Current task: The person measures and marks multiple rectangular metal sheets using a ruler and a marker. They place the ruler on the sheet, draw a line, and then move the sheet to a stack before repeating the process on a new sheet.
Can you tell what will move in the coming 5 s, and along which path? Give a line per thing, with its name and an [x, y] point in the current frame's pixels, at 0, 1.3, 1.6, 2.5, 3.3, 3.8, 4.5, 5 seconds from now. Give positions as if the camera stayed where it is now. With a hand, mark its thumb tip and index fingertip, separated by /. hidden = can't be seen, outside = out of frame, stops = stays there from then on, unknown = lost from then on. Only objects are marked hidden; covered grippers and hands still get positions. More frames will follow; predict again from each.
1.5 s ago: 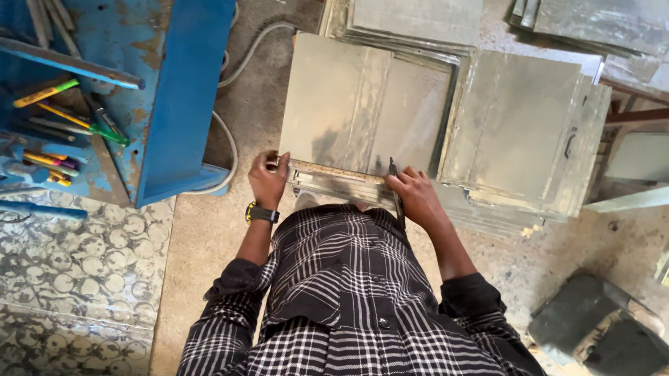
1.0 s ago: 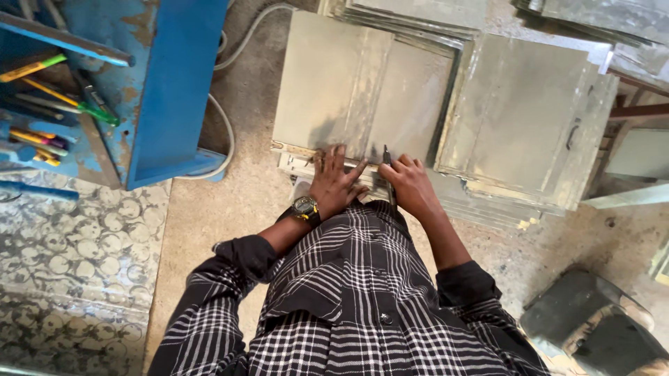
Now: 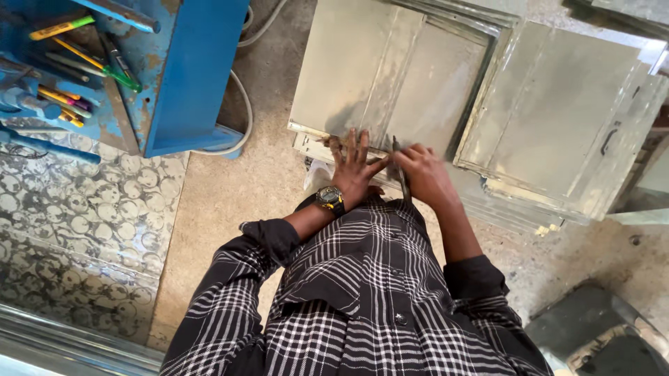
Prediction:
black marker: [401, 170] [400, 172] [398, 175] [397, 169] [394, 170] [396, 166] [396, 164] [421, 144]
left hand: [381, 192]/[392, 154] [378, 185]/[383, 153] [315, 128]/[308, 121] [305, 122]/[297, 122] [383, 151]/[345, 109] [382, 159]/[343, 108] [384, 153]/[339, 111] [391, 154]/[343, 109]
right hand: [394, 172]/[393, 156] [402, 170]/[393, 164] [400, 173]/[391, 166] [399, 167]/[389, 159] [396, 166]/[389, 158] [400, 163]/[389, 149] [402, 164]/[391, 153] [404, 133]/[399, 126]

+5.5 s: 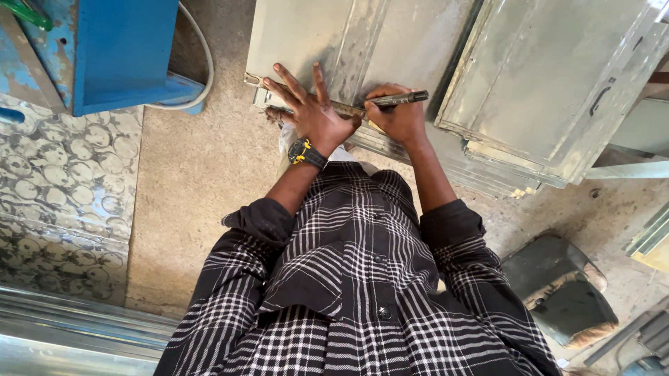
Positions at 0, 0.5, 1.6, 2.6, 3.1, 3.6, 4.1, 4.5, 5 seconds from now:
black marker: [395, 99] [391, 102] [388, 103] [399, 107] [386, 125] stops
right hand: [367, 104]/[371, 99] [364, 106]/[368, 100] [363, 109]/[367, 101] [378, 98]/[381, 79] [373, 130]/[377, 117] [374, 130]/[377, 116] stops

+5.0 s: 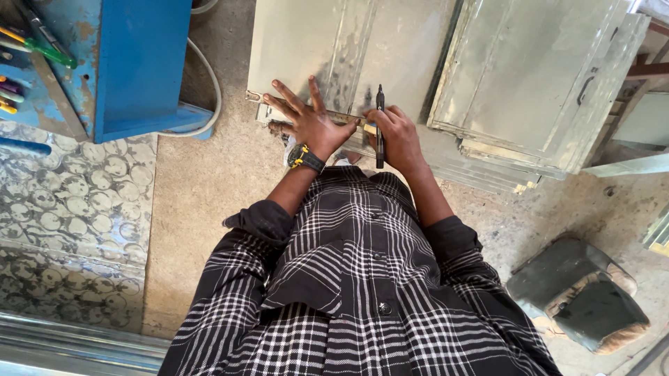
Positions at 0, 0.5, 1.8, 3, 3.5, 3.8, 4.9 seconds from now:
yellow tape measure: [339, 117] [337, 116] [327, 115] outside outside outside [460, 27]
black marker: [379, 126] [376, 128] [372, 125] [429, 9] [427, 7] [426, 10] [504, 98]
rectangular metal sheet: [310, 50] [310, 50] [310, 50] [310, 50] [310, 50] [324, 52] outside
left hand: [360, 120]/[309, 76] [359, 118]/[309, 75] [334, 112]/[305, 74] outside outside outside outside
right hand: [371, 136]/[369, 119] [366, 136]/[364, 121] [364, 136]/[359, 118] [423, 16]/outside [423, 10]/outside [425, 14]/outside [482, 85]/[502, 86]

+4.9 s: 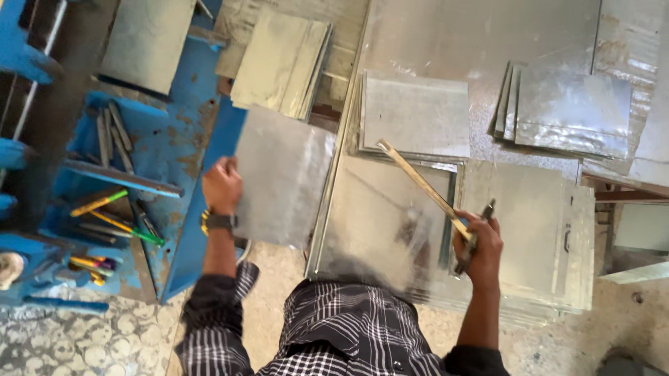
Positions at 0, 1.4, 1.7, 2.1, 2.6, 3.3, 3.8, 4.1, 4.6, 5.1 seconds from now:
yellow tape measure: [431, 193] [448, 217] [444, 218] [446, 218] [409, 210] [345, 219] [334, 193] [340, 185] stops
black marker: [475, 238] [473, 268] [471, 273] [474, 269] [451, 253] [398, 236] [383, 212] [384, 208] [380, 200] [383, 194]
rectangular metal sheet: [282, 178] [262, 62] stops
rectangular metal sheet: [416, 115] [416, 115] [400, 110] [381, 121] [309, 222] [297, 256] [295, 246] [291, 232] [296, 228] [312, 221]
left hand: [233, 158]/[230, 168] [368, 102]/[346, 89] [349, 93]/[337, 94] [324, 114]/[313, 119] [290, 232]/[289, 234] [302, 261]/[297, 272] [288, 179]/[284, 175] [292, 178]/[291, 176] [289, 161]/[293, 159] [294, 162]/[293, 162]
right hand: [457, 229]/[469, 230] [457, 259]/[471, 258] [456, 264]/[471, 264] [459, 261]/[474, 262] [435, 245]/[446, 247] [390, 240]/[382, 226] [377, 216]/[368, 203] [378, 212]/[372, 199] [375, 205]/[370, 192] [380, 198]/[373, 188]

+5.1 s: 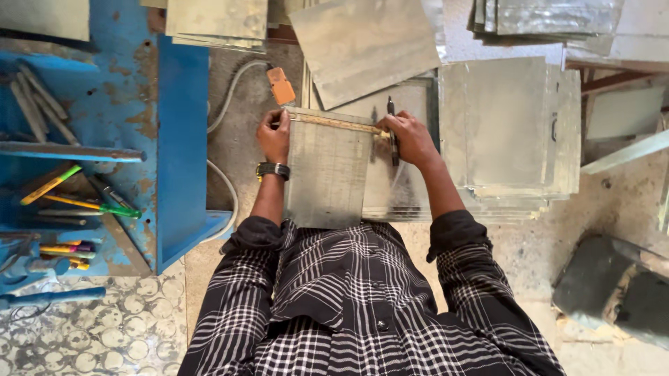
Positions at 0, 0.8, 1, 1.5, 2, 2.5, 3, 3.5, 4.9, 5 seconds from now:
yellow tape measure: [340, 124] [343, 125] [345, 130] [337, 206] [331, 202] [330, 204] [387, 179] [371, 157] [377, 173] [378, 173]
black marker: [393, 132] [392, 131] [397, 140] [389, 222] [382, 216] [380, 216] [413, 223] [385, 197] [400, 240] [400, 240]
rectangular metal sheet: [327, 169] [328, 172] [332, 170] [343, 156] [333, 144] [332, 146] [330, 153] [329, 161] [333, 164] [334, 164]
left hand: [285, 112]/[284, 113] [287, 114]/[287, 116] [289, 117]/[287, 117] [287, 192]/[283, 189] [279, 189]/[274, 187] [278, 191]/[275, 190] [299, 166]/[293, 171] [306, 184]/[303, 197] stops
right hand: [390, 136]/[381, 126] [389, 134]/[385, 126] [399, 145]/[387, 133] [386, 225]/[377, 210] [379, 222]/[372, 209] [380, 222]/[370, 209] [400, 221]/[410, 216] [375, 201]/[384, 191] [385, 237]/[399, 234] [385, 237]/[399, 233]

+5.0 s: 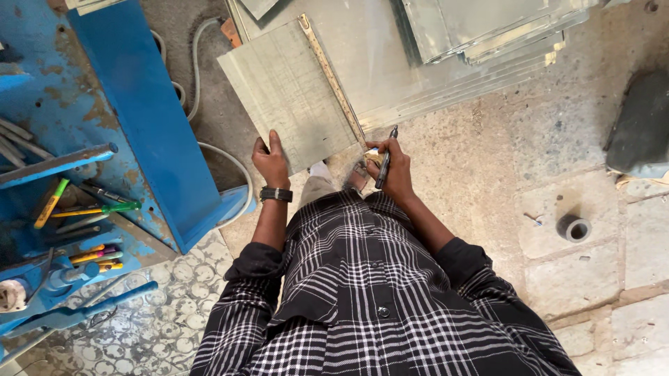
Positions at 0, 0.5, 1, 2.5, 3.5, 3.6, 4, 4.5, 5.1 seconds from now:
yellow tape measure: [339, 92] [345, 91] [447, 53] [456, 24] [287, 56] [277, 74] [255, 69] [251, 56] [246, 59]
black marker: [386, 159] [396, 160] [459, 156] [443, 126] [383, 86] [367, 81] [332, 46] [319, 32] [316, 46]
rectangular metal sheet: [290, 99] [285, 101] [242, 105] outside outside outside outside outside hidden
rectangular metal sheet: [261, 6] [261, 6] [261, 6] outside [231, 120] [233, 125] [242, 131] [234, 120] [217, 114]
left hand: [273, 132]/[275, 147] [257, 120]/[262, 134] [213, 133]/[235, 142] outside [213, 156]/[218, 158] [212, 155]/[218, 159] [172, 97]/[173, 96] [182, 75]/[183, 80] [181, 70]/[175, 77]
right hand: [369, 161]/[382, 152] [375, 160]/[389, 152] [430, 147]/[454, 144] [422, 109]/[443, 110] [364, 90]/[360, 73] [357, 88]/[341, 72] [336, 49]/[311, 41] [329, 42]/[309, 30] [322, 51]/[296, 37]

